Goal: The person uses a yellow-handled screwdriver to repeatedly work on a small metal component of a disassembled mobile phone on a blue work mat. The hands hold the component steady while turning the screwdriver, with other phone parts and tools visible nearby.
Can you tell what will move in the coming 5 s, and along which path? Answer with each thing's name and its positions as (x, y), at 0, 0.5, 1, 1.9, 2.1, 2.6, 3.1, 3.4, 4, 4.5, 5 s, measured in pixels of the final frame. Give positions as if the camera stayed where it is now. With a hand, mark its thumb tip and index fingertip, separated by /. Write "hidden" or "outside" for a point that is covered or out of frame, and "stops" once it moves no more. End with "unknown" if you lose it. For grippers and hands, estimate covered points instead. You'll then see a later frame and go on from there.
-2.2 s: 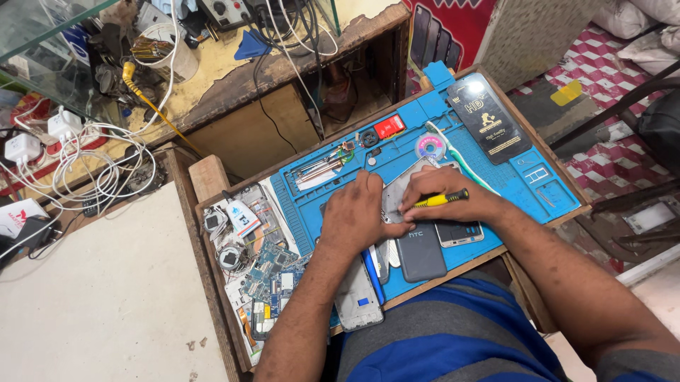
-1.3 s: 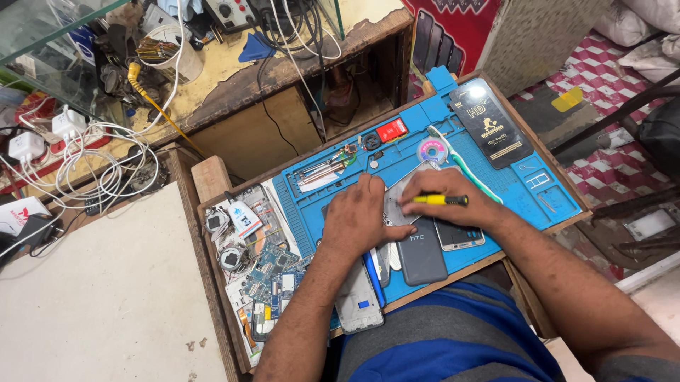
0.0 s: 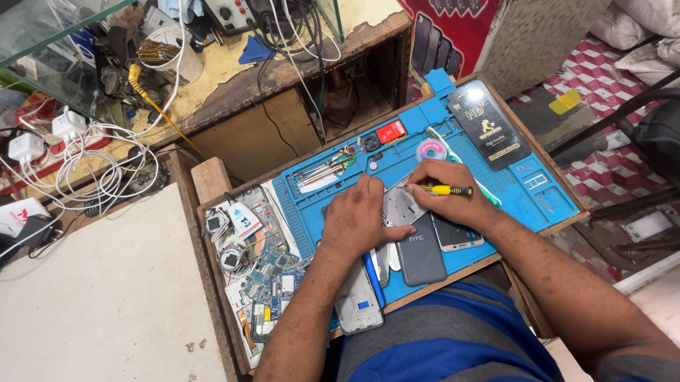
yellow-handled screwdriver: (440, 190) (436, 192) (436, 196) (428, 206) (426, 202) (428, 203) (426, 203) (426, 203) (428, 196) (430, 201) (430, 194)
right hand: (411, 190)/(411, 184) (407, 197)/(407, 191) (408, 199)/(410, 194) (400, 206)/(401, 199) (399, 209)/(397, 201) (403, 217)/(397, 211) (404, 220)/(395, 208) (406, 210)/(396, 200) (408, 201)/(405, 197) (407, 210)/(407, 206) (407, 199)/(407, 195)

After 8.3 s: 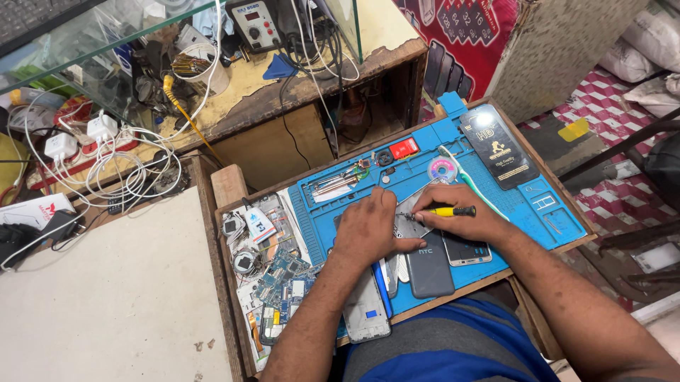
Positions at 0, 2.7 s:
yellow-handled screwdriver: (443, 211) (482, 230)
right hand: (421, 219)/(418, 214) (457, 233)/(453, 229)

